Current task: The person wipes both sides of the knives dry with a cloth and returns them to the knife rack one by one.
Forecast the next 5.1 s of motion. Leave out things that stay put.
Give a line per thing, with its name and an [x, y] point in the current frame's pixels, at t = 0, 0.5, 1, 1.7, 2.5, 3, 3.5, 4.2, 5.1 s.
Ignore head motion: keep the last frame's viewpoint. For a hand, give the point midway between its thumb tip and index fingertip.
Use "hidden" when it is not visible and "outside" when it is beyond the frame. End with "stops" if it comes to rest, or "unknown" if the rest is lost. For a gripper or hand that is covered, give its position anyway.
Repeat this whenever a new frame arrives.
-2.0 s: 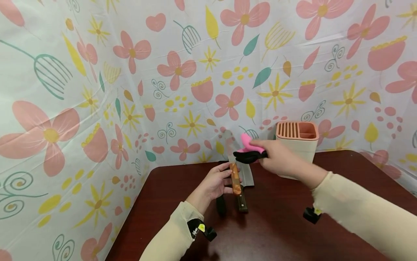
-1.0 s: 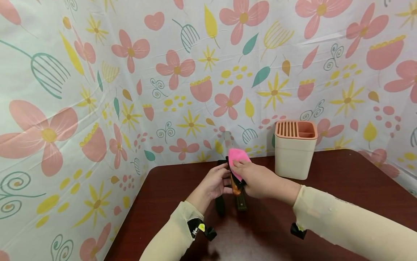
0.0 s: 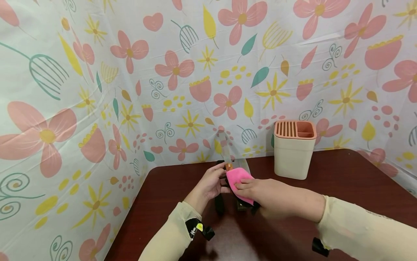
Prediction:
knife with orange wooden handle: [228, 163] [228, 162] [232, 163] [228, 159] [226, 161] [226, 161] [225, 164] [229, 168] [234, 171]
pink cloth with black edge: [240, 185] [245, 182] [240, 144] [232, 165] [238, 184] [243, 187] [259, 179] [257, 156] [247, 166]
left hand: [234, 166] [234, 166] [238, 167] [238, 167] [232, 167] [232, 166] [232, 168] [237, 173] [242, 180]
right hand: [254, 198] [256, 183] [252, 145] [241, 176] [250, 195] [258, 192] [272, 172] [270, 153] [256, 161]

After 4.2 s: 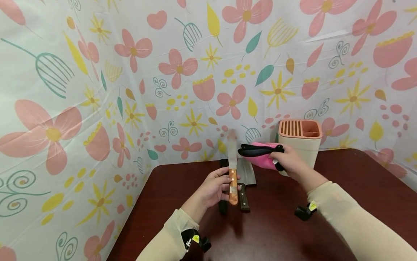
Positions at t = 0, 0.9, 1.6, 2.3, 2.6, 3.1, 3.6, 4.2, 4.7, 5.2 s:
knife with orange wooden handle: [233, 167] [238, 170] [237, 168] [234, 168] [233, 166] [238, 168] [242, 169] [239, 170] [235, 168] [232, 171]
pink cloth with black edge: [261, 156] [251, 166] [253, 163] [259, 152] [264, 142] [256, 129] [242, 133] [241, 141] [237, 149] [237, 158]
left hand: [241, 173] [246, 179] [247, 180] [245, 179] [244, 177] [250, 180] [254, 181] [251, 182] [247, 179] [243, 178]
right hand: [274, 153] [260, 161] [261, 157] [269, 146] [275, 139] [269, 123] [251, 137] [250, 148] [248, 156] [249, 166]

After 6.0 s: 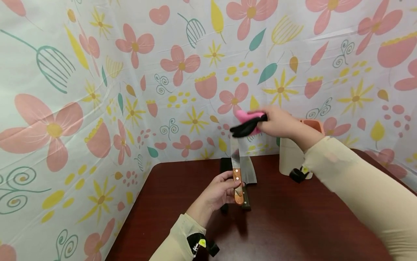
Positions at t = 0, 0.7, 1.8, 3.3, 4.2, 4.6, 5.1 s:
pink cloth with black edge: [248, 123] [236, 133] [236, 156] [236, 140] [232, 153] [233, 156] [236, 163]
left hand: [248, 177] [249, 180] [244, 178] [244, 180] [239, 168] stops
right hand: [260, 120] [241, 139] [248, 164] [242, 148] [242, 160] [242, 166] [245, 173]

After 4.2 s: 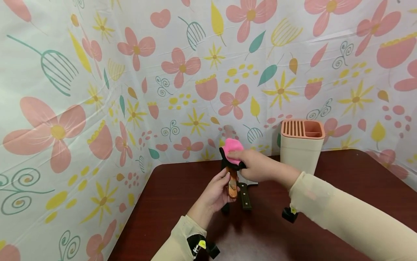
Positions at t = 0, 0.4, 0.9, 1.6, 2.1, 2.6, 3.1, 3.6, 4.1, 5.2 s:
knife with orange wooden handle: [233, 170] [232, 169] [234, 165] [226, 159] [226, 161] [228, 161] [222, 147] [223, 153] [224, 159] [231, 167]
pink cloth with black edge: [233, 154] [234, 157] [237, 163] [235, 180] [247, 167] [227, 160] [228, 169] [231, 176] [233, 183] [238, 156]
right hand: [242, 161] [243, 167] [245, 174] [247, 193] [261, 162] [238, 167] [236, 180] [241, 188] [244, 194] [250, 161]

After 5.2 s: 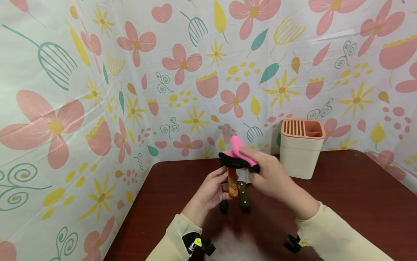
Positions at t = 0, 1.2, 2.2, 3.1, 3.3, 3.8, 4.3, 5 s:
knife with orange wooden handle: [231, 165] [224, 154] [221, 158] [223, 158] [224, 159] [226, 160] [229, 155] [248, 130]
pink cloth with black edge: [239, 154] [230, 178] [240, 192] [357, 207] [364, 215] [369, 220] [392, 245] [392, 245]
left hand: [239, 168] [232, 166] [230, 163] [231, 164] [233, 165] [235, 168] [235, 163] [235, 125]
right hand: [250, 160] [242, 189] [259, 196] [369, 209] [370, 225] [361, 224] [347, 171] [316, 142]

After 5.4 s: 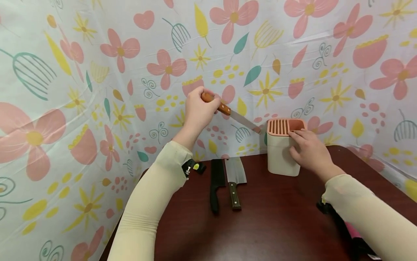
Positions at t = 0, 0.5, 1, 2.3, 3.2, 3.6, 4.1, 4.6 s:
knife with orange wooden handle: [233, 114] [243, 96] [251, 98] [258, 107] [265, 120] [266, 116] [270, 116] [272, 118]
left hand: [224, 98] [234, 75] [246, 76] [261, 84] [270, 102] [273, 108] [278, 115] [280, 116]

